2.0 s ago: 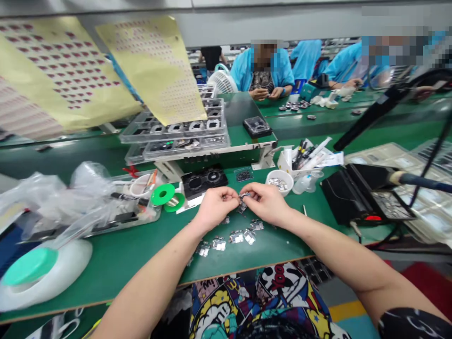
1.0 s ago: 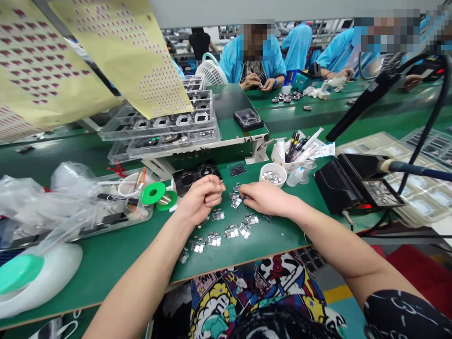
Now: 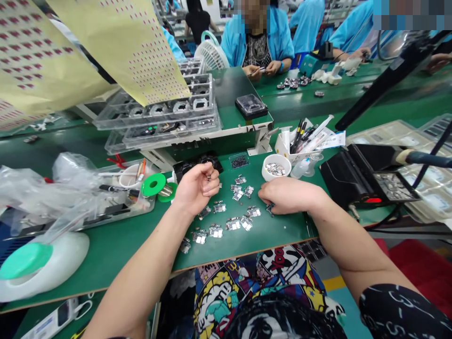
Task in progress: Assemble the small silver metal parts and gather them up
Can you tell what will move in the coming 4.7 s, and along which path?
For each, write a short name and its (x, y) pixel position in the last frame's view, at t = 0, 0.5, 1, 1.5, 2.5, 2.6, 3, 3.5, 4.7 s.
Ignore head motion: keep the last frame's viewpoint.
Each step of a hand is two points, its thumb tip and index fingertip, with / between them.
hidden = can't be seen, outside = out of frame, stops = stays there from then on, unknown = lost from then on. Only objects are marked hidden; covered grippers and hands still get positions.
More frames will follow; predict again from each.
small silver metal part: (270, 207) (243, 187) (237, 184) (238, 188) (235, 183) (236, 183) (239, 183) (256, 193) (244, 190)
left hand: (213, 165)/(207, 175) (232, 177)/(232, 183) (236, 182)/(233, 186) (239, 193)/(236, 193) (237, 187)/(234, 191) (238, 187)/(234, 191) (231, 181)/(226, 181) (223, 176)/(216, 175) (215, 167)/(217, 172)
right hand: (276, 209)/(272, 206) (247, 190)/(247, 187) (241, 186)/(241, 183) (242, 189)/(239, 191) (240, 185)/(237, 183) (240, 185)/(238, 184) (242, 183)/(237, 182) (262, 194)/(255, 199) (258, 214)/(256, 208)

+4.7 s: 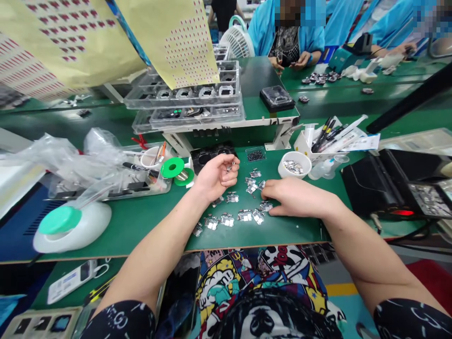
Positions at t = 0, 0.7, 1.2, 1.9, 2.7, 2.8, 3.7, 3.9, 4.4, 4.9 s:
small silver metal part: (266, 205) (264, 194) (259, 182) (257, 178) (261, 192) (261, 192) (257, 180) (258, 179) (259, 177) (266, 197)
left hand: (237, 158)/(238, 163) (245, 161)/(242, 171) (259, 179)/(253, 183) (257, 179)/(254, 175) (261, 198)/(257, 195) (261, 200)/(257, 197) (257, 186)/(253, 187) (258, 184)/(254, 184) (258, 179)/(250, 178) (242, 169)/(235, 166)
right hand: (274, 211)/(273, 204) (269, 205)/(269, 205) (262, 189)/(258, 184) (263, 184)/(258, 178) (267, 196)/(265, 186) (268, 196)/(265, 187) (265, 185)/(267, 182) (265, 184)/(268, 182) (267, 179)/(267, 175) (275, 200)/(270, 203)

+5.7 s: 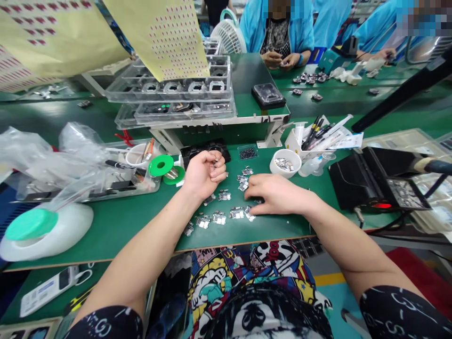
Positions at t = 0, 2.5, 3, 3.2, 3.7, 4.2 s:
small silver metal part: (249, 213) (245, 175) (244, 177) (244, 177) (244, 174) (251, 174)
left hand: (218, 158)/(213, 160) (245, 177)/(242, 173) (245, 180)/(244, 173) (244, 178)/(243, 173) (243, 176)/(243, 175) (250, 176)/(244, 178)

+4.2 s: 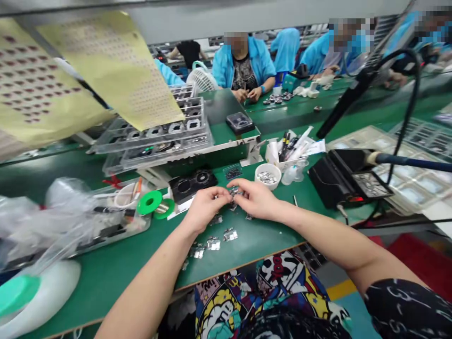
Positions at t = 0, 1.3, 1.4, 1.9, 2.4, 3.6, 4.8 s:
small silver metal part: (234, 193) (232, 198) (234, 201) (238, 215) (240, 216) hidden (246, 215)
small silver metal part: (230, 234) (230, 234) (230, 234) (230, 234) (230, 234) (229, 233) (230, 196)
left hand: (234, 196)/(230, 198) (219, 190)/(213, 194) (218, 191)/(212, 194) (210, 191)/(209, 192) (212, 190)/(209, 191) (198, 179)/(197, 189) (219, 195)/(214, 198)
right hand: (234, 196)/(227, 189) (234, 199)/(228, 199) (234, 205)/(229, 205) (240, 219)/(238, 223) (240, 223)/(239, 222) (229, 240)/(230, 227) (232, 197)/(229, 197)

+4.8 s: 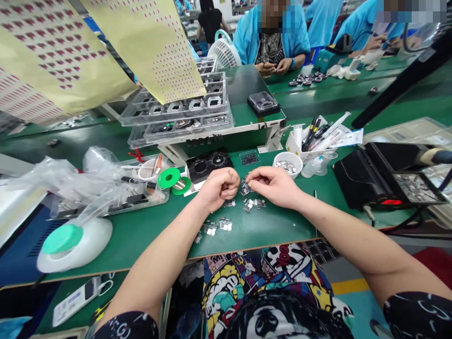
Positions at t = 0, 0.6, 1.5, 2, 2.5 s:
small silver metal part: (246, 182) (247, 178) (249, 183) (249, 190) (256, 190)
left hand: (237, 179)/(231, 182) (229, 171)/(223, 178) (248, 187)/(244, 185) (253, 192)/(246, 189) (253, 187)/(246, 191)

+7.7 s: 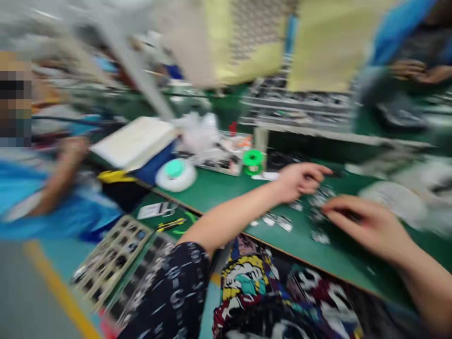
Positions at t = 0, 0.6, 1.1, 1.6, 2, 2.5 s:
left hand: (325, 180)/(331, 177) (341, 179)/(328, 188) (346, 215)/(337, 210) (349, 223)/(348, 223) (341, 166)/(330, 176) (330, 151)/(322, 165)

